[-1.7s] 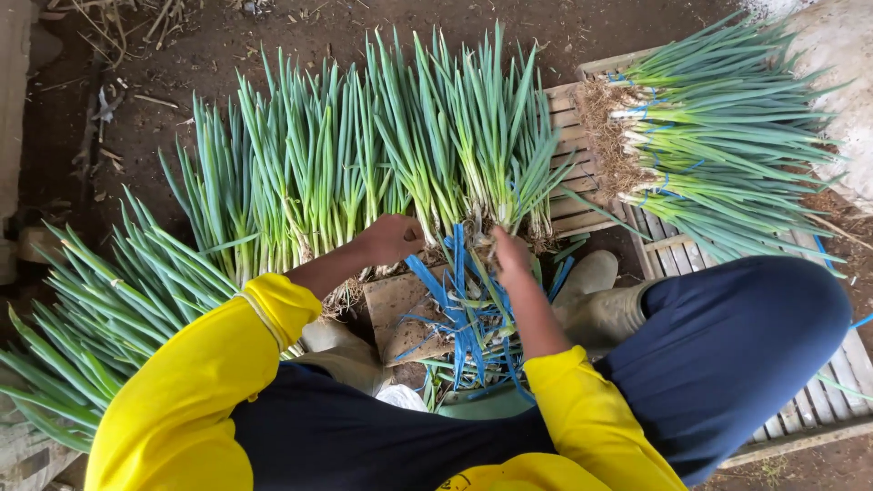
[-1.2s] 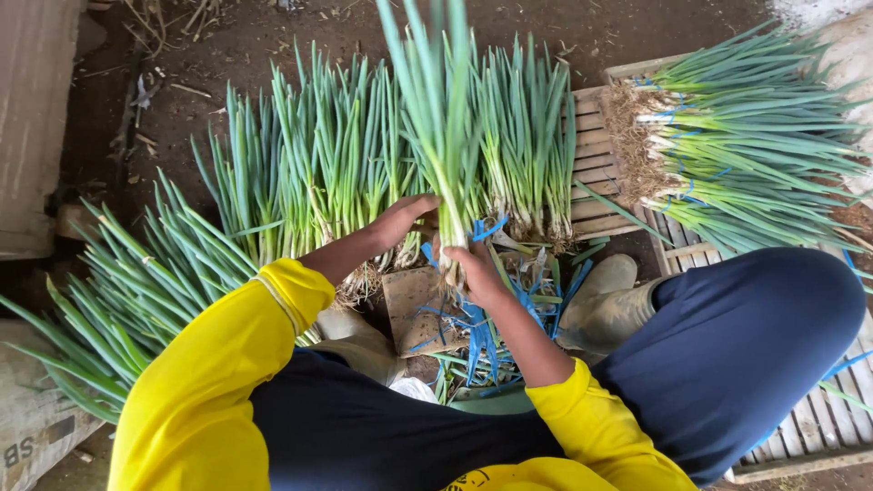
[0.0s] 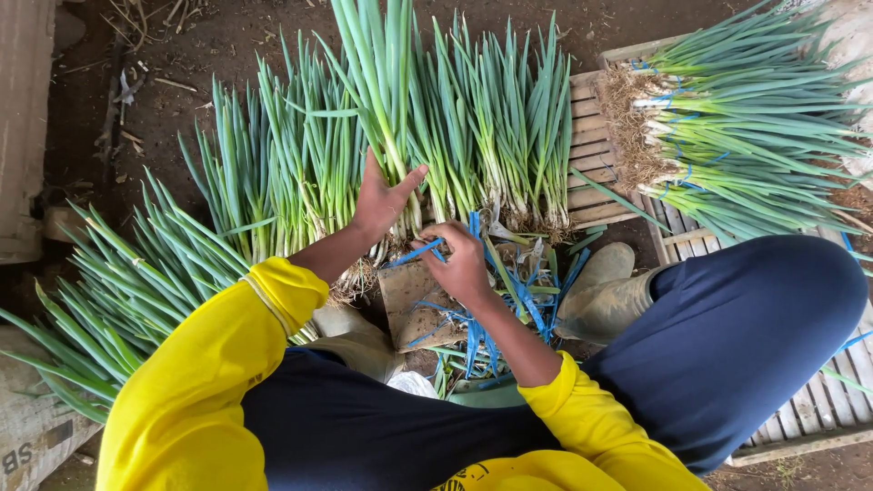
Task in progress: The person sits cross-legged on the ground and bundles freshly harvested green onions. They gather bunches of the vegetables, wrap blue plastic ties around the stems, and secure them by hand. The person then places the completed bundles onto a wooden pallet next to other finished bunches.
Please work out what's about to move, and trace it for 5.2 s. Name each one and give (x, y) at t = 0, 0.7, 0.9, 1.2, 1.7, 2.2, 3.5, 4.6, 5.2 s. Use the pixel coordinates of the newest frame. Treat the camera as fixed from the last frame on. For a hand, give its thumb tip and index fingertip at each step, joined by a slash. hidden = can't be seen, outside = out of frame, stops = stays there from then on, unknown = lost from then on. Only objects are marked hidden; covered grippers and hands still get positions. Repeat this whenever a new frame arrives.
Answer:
bunch of thick green onions: (387, 120) (421, 138) (425, 130) (417, 122) (428, 118) (424, 126) (429, 126) (426, 92) hidden
bunch of green onions: (457, 149) (457, 149) (457, 149) (457, 149) (457, 149) (457, 149) (457, 149) (457, 149) (442, 168)
small handful of green onions: hidden hidden hidden hidden hidden hidden hidden (525, 138) (538, 165)
blue plastic tie: (416, 252) (449, 233) (526, 188) (562, 194) (556, 196) (550, 199) (548, 191) (550, 196) (556, 200)
left hand: (425, 172)/(375, 148) (426, 202)/(392, 174) (418, 201)/(393, 174) (411, 193)/(383, 169) (436, 198)/(398, 169) (420, 198)/(390, 171) (435, 199)/(397, 171) (442, 142)/(430, 120) (456, 245)/(438, 230)
right hand: (411, 241)/(419, 235) (458, 208)/(458, 218) (524, 186)/(518, 195) (555, 206)/(587, 198) (558, 208)/(573, 207) (552, 203)/(573, 204) (541, 207)/(562, 201) (537, 216)/(560, 205) (528, 238)/(527, 242)

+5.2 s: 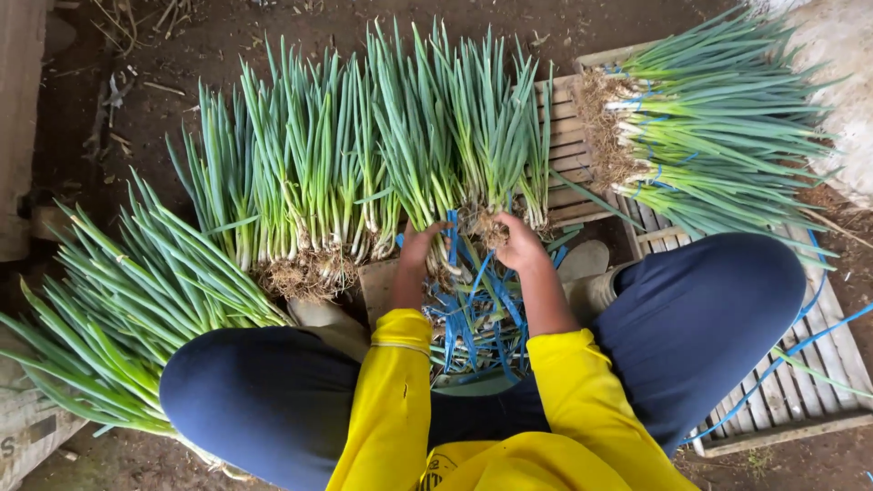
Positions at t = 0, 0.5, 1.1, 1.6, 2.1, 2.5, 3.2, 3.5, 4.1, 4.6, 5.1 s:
bunch of green onions: (420, 157) (420, 165) (419, 170) (419, 171) (420, 173) (419, 175) (422, 180) (442, 171) (427, 178) (424, 165) (424, 166)
small handful of green onions: (496, 143) (480, 141) (465, 117) (492, 112) hidden hidden hidden hidden hidden hidden hidden
blue plastic tie: (525, 185) (527, 186) (479, 163) (467, 162) (434, 225) (427, 236) (447, 219) (446, 178) (537, 167) (481, 207) (487, 198)
left hand: (432, 230)/(416, 217) (429, 238)/(424, 242) (433, 239)/(450, 247) (436, 227)/(447, 239) (430, 230)/(424, 249) (445, 234)/(430, 239) (462, 259)/(452, 245) (467, 269)/(435, 250) (457, 248)/(430, 253) (453, 246)/(433, 255) (449, 237)/(432, 248)
right hand: (498, 221)/(499, 225) (512, 194)/(517, 198) (473, 191)/(489, 178) (475, 181)/(481, 185) (431, 247)/(446, 230) (434, 262)/(438, 256) (419, 225)/(458, 220) (419, 210)/(454, 206) (513, 187)/(518, 192) (490, 219)/(493, 215) (483, 213)/(485, 215)

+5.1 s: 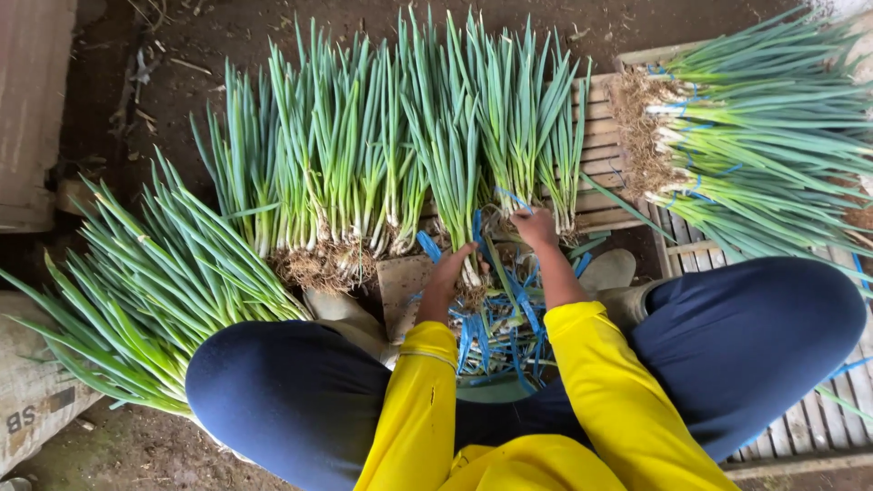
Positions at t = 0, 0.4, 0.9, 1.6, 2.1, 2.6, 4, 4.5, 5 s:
blue plastic tie: (516, 200) (460, 234) (480, 216) (455, 257) (440, 224) hidden (491, 218) (480, 243) (487, 236)
left hand: (475, 241)/(455, 250) (475, 231)/(455, 244) (458, 238)/(469, 250) (480, 245)/(451, 244) (489, 260)/(459, 245) (490, 256)/(451, 242) (477, 240)/(450, 242) stops
right hand: (510, 216)/(512, 218) (479, 259)/(481, 245) (498, 222)/(501, 206) (475, 267)/(475, 265) (443, 244)/(480, 238) (446, 221)/(471, 227) (481, 243)/(493, 228) (464, 263)/(482, 247) (476, 253)/(483, 247)

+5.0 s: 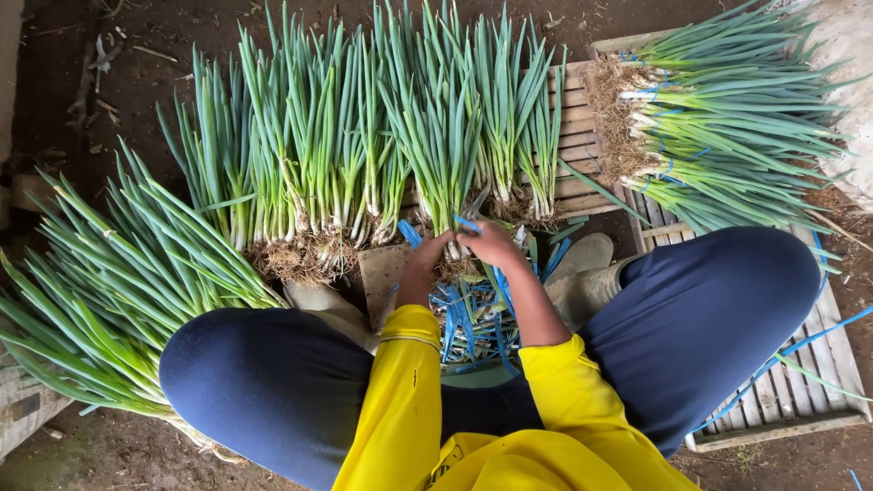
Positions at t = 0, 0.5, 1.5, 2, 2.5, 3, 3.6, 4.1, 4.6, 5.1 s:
bunch of green onions: (441, 153) (444, 156) (468, 147) (470, 157) (458, 133) (454, 164) (454, 167) (455, 168) (455, 167) (462, 164)
blue plastic tie: (468, 224) hidden hidden hidden hidden hidden (481, 200) (482, 191) (488, 195) (495, 199)
left hand: (458, 229)/(432, 231) (464, 232)/(433, 236) (470, 245)/(456, 235) (470, 258)/(455, 256) (469, 232)/(458, 225) (469, 245)/(440, 239) (469, 248)/(459, 245) (469, 247)/(460, 247) (473, 245)/(454, 247) (486, 249)/(465, 239)
right hand: (458, 241)/(464, 236) (506, 195)/(503, 201) (441, 213)/(475, 218) (451, 222)/(475, 227) (438, 198)/(467, 205) (487, 189)/(489, 182) (460, 217)/(465, 205) (465, 214)/(467, 212) (509, 192)/(518, 175) (445, 227)/(480, 223)

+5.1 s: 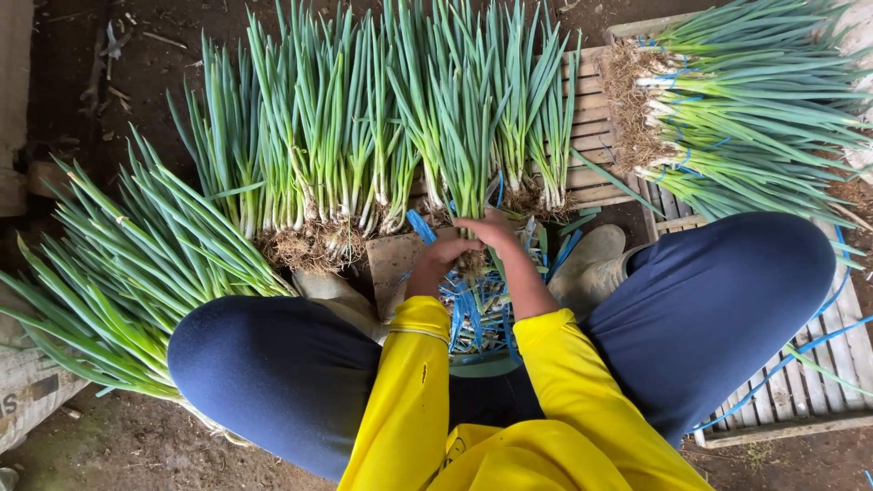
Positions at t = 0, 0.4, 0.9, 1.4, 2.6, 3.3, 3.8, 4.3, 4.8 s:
bunch of green onions: (467, 153) (479, 145) (480, 143) (485, 142) (463, 143) (469, 141) (475, 143) (485, 112) (463, 135)
blue plastic tie: (499, 188) hidden hidden hidden (488, 188) (495, 178) (500, 178) (519, 149) (490, 172)
left hand: (490, 239)/(470, 229) (466, 221)/(467, 222) (469, 232)/(468, 232) (459, 220)/(458, 216) (446, 210)/(446, 209) (459, 218)/(459, 206) (459, 211)/(460, 201) (470, 191)/(471, 181) (450, 208)/(449, 200)
right hand: (449, 217)/(485, 213) (470, 212)/(490, 213) (472, 202)/(491, 208) (478, 203)/(493, 208) (464, 189)/(481, 206) (475, 187)/(485, 201) (480, 193)/(486, 206) (494, 162)/(502, 169) (465, 196)/(475, 192)

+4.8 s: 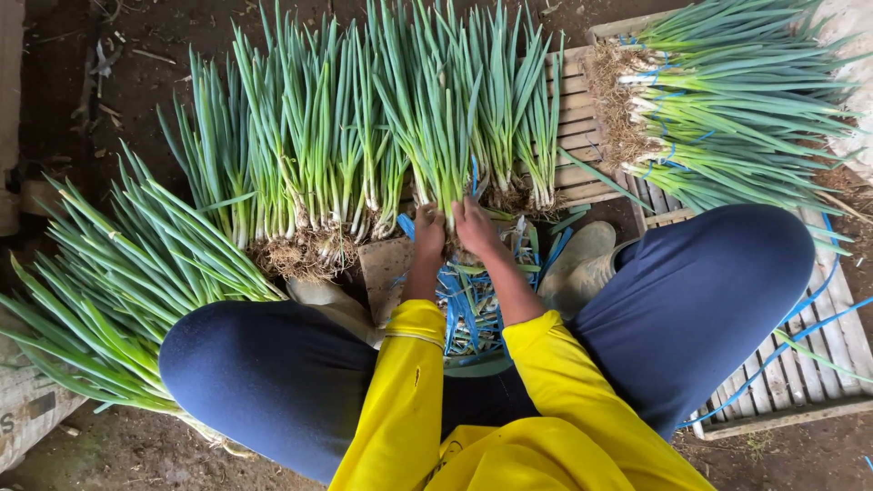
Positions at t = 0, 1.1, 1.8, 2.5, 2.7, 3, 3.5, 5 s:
bunch of green onions: (446, 139) (437, 145) (438, 148) stops
blue plastic tie: (475, 175) (472, 172) (486, 175) (477, 217) (469, 219) hidden hidden (481, 202)
left hand: (437, 212)/(437, 204) (466, 227)/(450, 222) (465, 231)/(447, 231) (460, 222)/(435, 231) (459, 222)/(436, 230) (463, 222)/(434, 231) (466, 224)/(436, 228) (455, 208)/(447, 219)
right hand: (450, 200)/(461, 195) (453, 190)/(465, 197) (476, 180)/(480, 177) (488, 224)/(493, 235) (457, 225)/(470, 219) (464, 225)/(462, 225) (462, 221)/(464, 215) (466, 208)/(489, 193)

